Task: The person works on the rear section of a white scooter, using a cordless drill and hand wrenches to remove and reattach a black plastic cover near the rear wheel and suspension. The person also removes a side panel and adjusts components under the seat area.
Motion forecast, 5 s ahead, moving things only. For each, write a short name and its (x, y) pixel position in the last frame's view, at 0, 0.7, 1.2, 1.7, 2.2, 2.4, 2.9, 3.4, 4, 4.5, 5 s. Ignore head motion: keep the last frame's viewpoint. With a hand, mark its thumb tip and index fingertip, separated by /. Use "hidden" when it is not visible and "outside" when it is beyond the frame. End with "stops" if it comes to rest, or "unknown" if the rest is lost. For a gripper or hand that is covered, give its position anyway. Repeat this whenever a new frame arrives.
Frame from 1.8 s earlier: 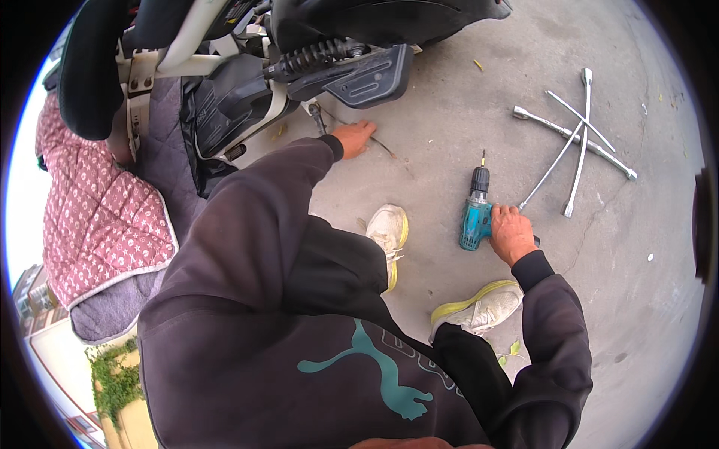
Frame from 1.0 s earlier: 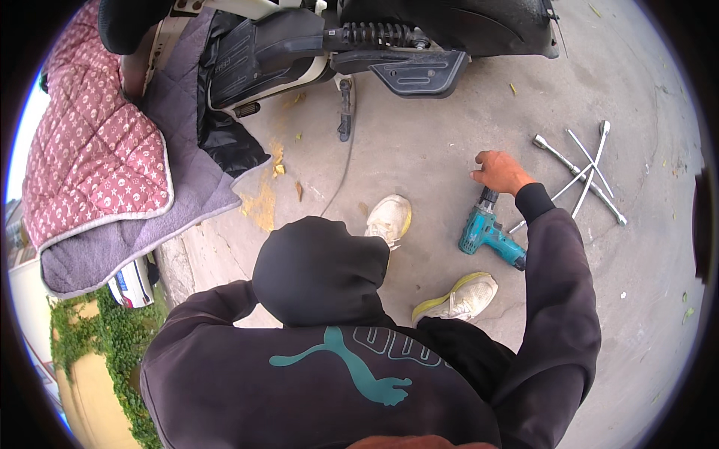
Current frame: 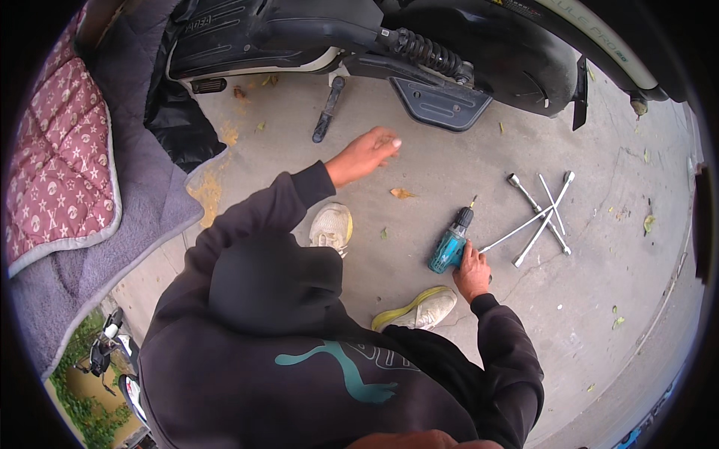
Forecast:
teal cordless drill: (449, 247) (437, 248) (426, 244) (426, 244) (426, 244) (426, 244) (426, 244) (439, 244) (478, 132) (483, 90) (479, 75)
small black fastener: hidden hidden hidden hidden (469, 130) (478, 194) (471, 199) stops
left hand: (398, 140)/(397, 141) (412, 101)/(418, 95) (410, 94)/(419, 94) (406, 96)/(415, 94) (406, 96)/(417, 93) (407, 96)/(418, 93) (403, 96)/(412, 93) (410, 93)/(417, 89) (420, 92)/(425, 88) (420, 96)/(425, 90) (419, 99)/(423, 92)
right hand: (462, 271)/(471, 240) (443, 272)/(454, 253) (427, 106)/(433, 105) (416, 98)/(429, 104) (479, 132)/(475, 134) (480, 192)/(485, 193) (482, 229)/(489, 218) (442, 271)/(460, 243) (495, 181)/(500, 172) (498, 150)/(509, 142) (492, 148)/(504, 139)

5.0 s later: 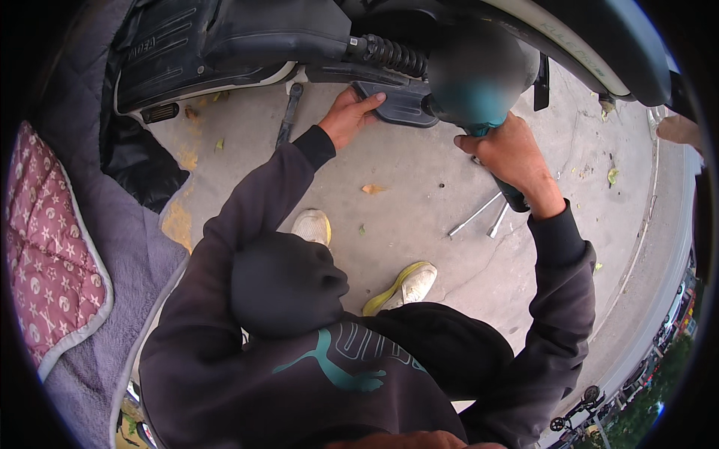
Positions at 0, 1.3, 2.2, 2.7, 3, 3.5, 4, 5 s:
teal cordless drill: (476, 103) (486, 179) (514, 270) (499, 194) (461, 150) (444, 113) (452, 89) (458, 100)
left hand: (383, 96)/(385, 87) (380, 121)/(364, 99) (424, 197)/(434, 185) (379, 105)/(381, 97) (390, 96)/(396, 92) (390, 99)/(396, 96) (392, 106)/(397, 97) (391, 106)/(396, 98)
right hand: (465, 142)/(475, 130) (447, 175)/(440, 164) (480, 273)/(482, 262) (492, 196)/(490, 188) (478, 168)/(481, 162) (468, 148)/(472, 140) (477, 126)/(482, 112) (483, 134)/(486, 118)

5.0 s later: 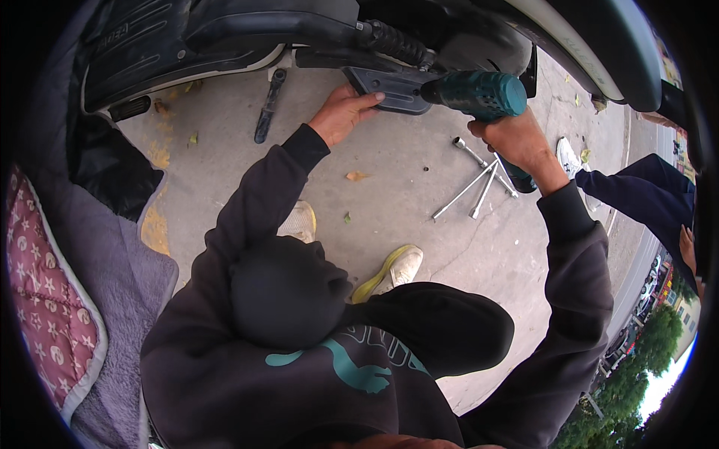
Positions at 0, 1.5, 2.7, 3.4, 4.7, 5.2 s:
teal cordless drill: (483, 98) (449, 83) (431, 64) (405, 70) (465, 268) (444, 318)
black plastic footrest cover: (388, 89) (374, 90) (379, 94) (393, 90) (471, 226) (467, 272)
left hand: (381, 94)/(384, 85) (382, 94)/(379, 85) (377, 93)/(378, 83) (378, 101)/(368, 87) (446, 239)/(447, 228) (431, 283)/(431, 271)
right hand: (478, 124)/(479, 109) (436, 114)/(439, 102) (436, 93)/(440, 77) (423, 103)/(438, 86) (458, 278)/(464, 282) (432, 321)/(438, 319)

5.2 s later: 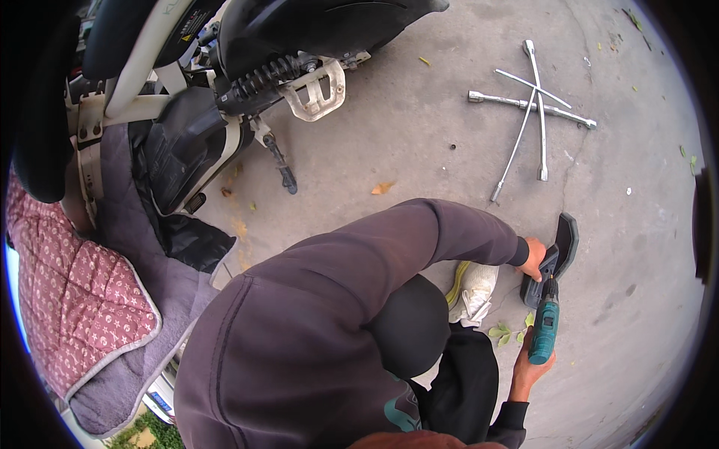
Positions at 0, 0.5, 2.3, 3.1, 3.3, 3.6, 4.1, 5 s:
teal cordless drill: (545, 328) (476, 232) (385, 137) (382, 136) (386, 135) (386, 134) (389, 133) (395, 138)
left hand: (532, 282)/(533, 266) (434, 184)/(442, 191) (375, 99)/(377, 120) (363, 99)/(383, 112) (372, 102)/(381, 114) (376, 108)/(373, 116) (358, 151)/(340, 152) (352, 144)/(338, 140)
right hand: (529, 334)/(538, 330) (510, 232)/(501, 203) (355, 132)/(353, 126) (347, 135)/(354, 121) (355, 133)/(357, 120) (361, 131)/(357, 120) (357, 125)/(359, 128) (365, 133)/(368, 130)

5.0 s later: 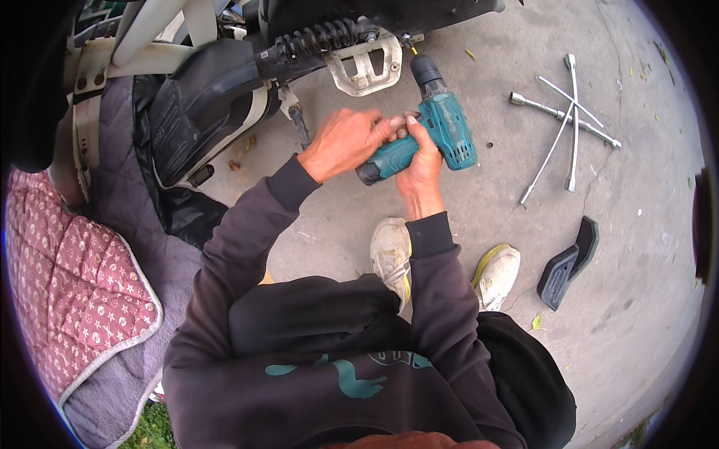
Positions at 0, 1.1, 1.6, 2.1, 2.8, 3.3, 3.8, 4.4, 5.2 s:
teal cordless drill: (442, 128) (464, 185) (458, 188) (438, 205) (440, 204) (450, 212) stops
left hand: (397, 127)/(380, 121) (494, 21)/(489, 3) (504, 70)/(516, 68) (496, 146)/(508, 145) (524, 199)/(536, 191) (500, 200)/(508, 191) (391, 174)/(396, 155) (378, 136)/(380, 115) (343, 88)/(341, 84)
right hand: (412, 118)/(413, 115) (449, 188)/(446, 191) (442, 193)/(445, 201) (421, 225)/(439, 232) (421, 229)/(437, 234) (522, 107)/(515, 108) (504, 11)/(489, 3) (512, 1)/outside (485, 26)/(476, 20)

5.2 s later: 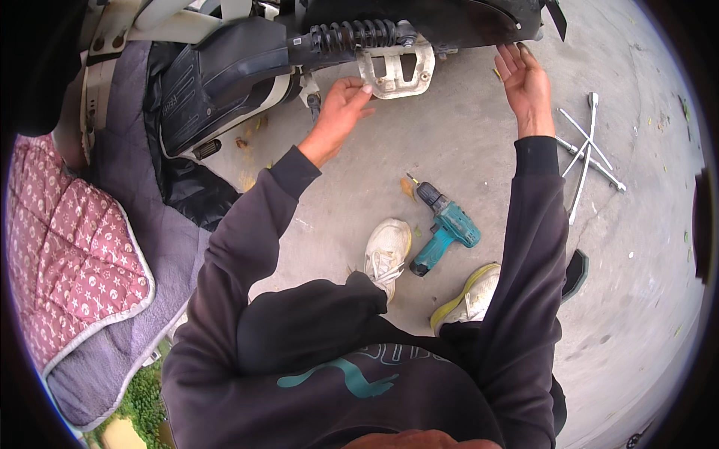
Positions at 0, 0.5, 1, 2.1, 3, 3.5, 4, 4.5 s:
teal cordless drill: (451, 222) (451, 222) (451, 222) (452, 227) (540, 194) (535, 191) stops
chrome cross lug wrench: (586, 157) (586, 157) (586, 157) (643, 224) (576, 255) (487, 201) (472, 198) (483, 207)
small black fastener: hidden (471, 156) (573, 141) hidden hidden hidden hidden hidden
left hand: (370, 86)/(368, 81) (361, 62)/(370, 60) (367, 56)/(377, 49) (429, 237)/(469, 212) (516, 183)/(529, 162) (451, 192)/(471, 167) (431, 197)/(419, 189) (433, 233)/(436, 216)
right hand: (522, 52)/(513, 43) (461, 177)/(467, 158) (559, 140)/(574, 134) (631, 257)/(635, 257) (564, 301)/(575, 294) (518, 241)/(524, 230) (536, 217)/(548, 201) (492, 192)/(484, 199)

